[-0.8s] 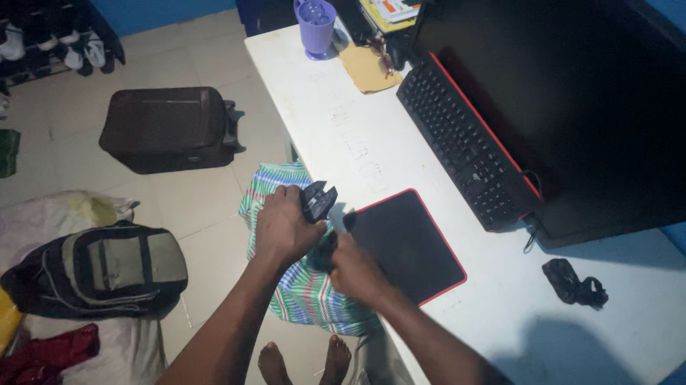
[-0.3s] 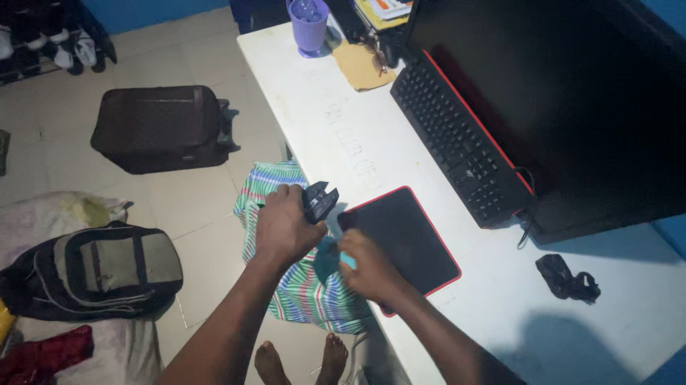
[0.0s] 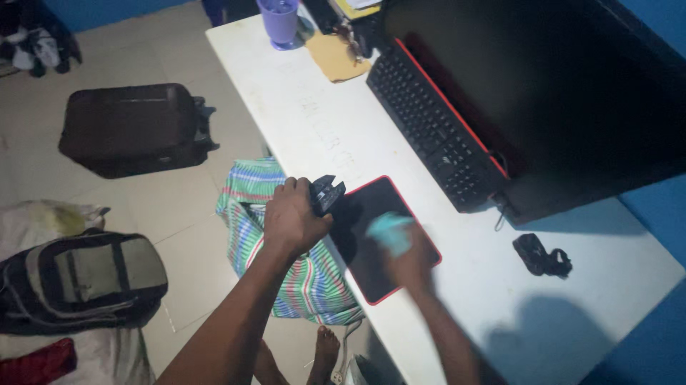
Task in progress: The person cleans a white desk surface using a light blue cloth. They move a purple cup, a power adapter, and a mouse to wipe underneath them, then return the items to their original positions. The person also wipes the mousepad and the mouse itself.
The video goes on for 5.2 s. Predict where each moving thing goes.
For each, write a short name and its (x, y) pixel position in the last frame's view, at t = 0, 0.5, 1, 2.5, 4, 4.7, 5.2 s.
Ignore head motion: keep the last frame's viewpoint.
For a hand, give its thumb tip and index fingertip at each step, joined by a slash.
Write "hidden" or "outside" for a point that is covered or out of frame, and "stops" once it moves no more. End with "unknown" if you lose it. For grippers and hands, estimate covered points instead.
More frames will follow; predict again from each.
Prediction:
black computer mouse: (324, 197) (361, 218) (389, 237) hidden hidden hidden hidden
light blue cloth: (390, 232) (383, 285) (451, 270) (344, 227) outside outside outside
left hand: (328, 220)/(306, 194) (361, 241)/(345, 212) (384, 257)/(379, 230) (311, 188)/(315, 200) outside outside outside
right hand: (384, 243)/(401, 221) (384, 297)/(388, 277) (455, 279)/(470, 269) (377, 217)/(381, 223) outside outside outside

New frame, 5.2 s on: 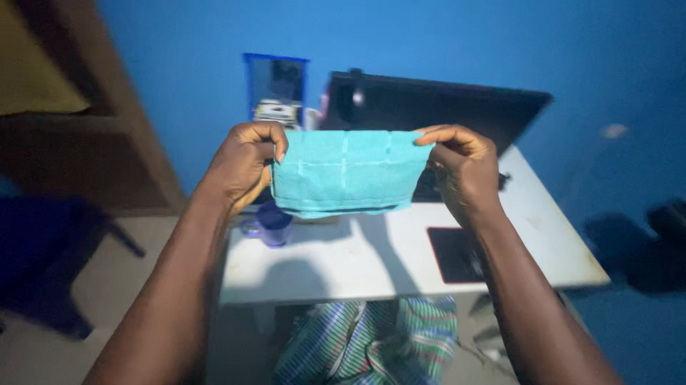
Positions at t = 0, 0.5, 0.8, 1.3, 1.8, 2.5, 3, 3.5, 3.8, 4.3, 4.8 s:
light blue cloth: (348, 171) (411, 161) (439, 159) (416, 208) (430, 225) (556, 294) (553, 290) (446, 223) (388, 207) (340, 154) (307, 121)
left hand: (283, 160)/(282, 158) (372, 126)/(378, 131) (404, 131)/(412, 100) (431, 173)/(424, 182) (436, 198)/(449, 202) (530, 277)/(546, 269) (520, 274)/(540, 270) (427, 221)/(440, 215) (364, 198)/(389, 200) (334, 160)/(337, 150) (293, 118)/(303, 130)
right hand: (426, 153)/(421, 144) (500, 149)/(500, 162) (510, 166)/(525, 150) (444, 188)/(446, 193) (456, 223)/(470, 222) (588, 314)/(582, 294) (605, 289)/(572, 281) (474, 241)/(461, 228) (420, 205)/(403, 204) (357, 148)/(360, 133) (321, 115)/(327, 116)

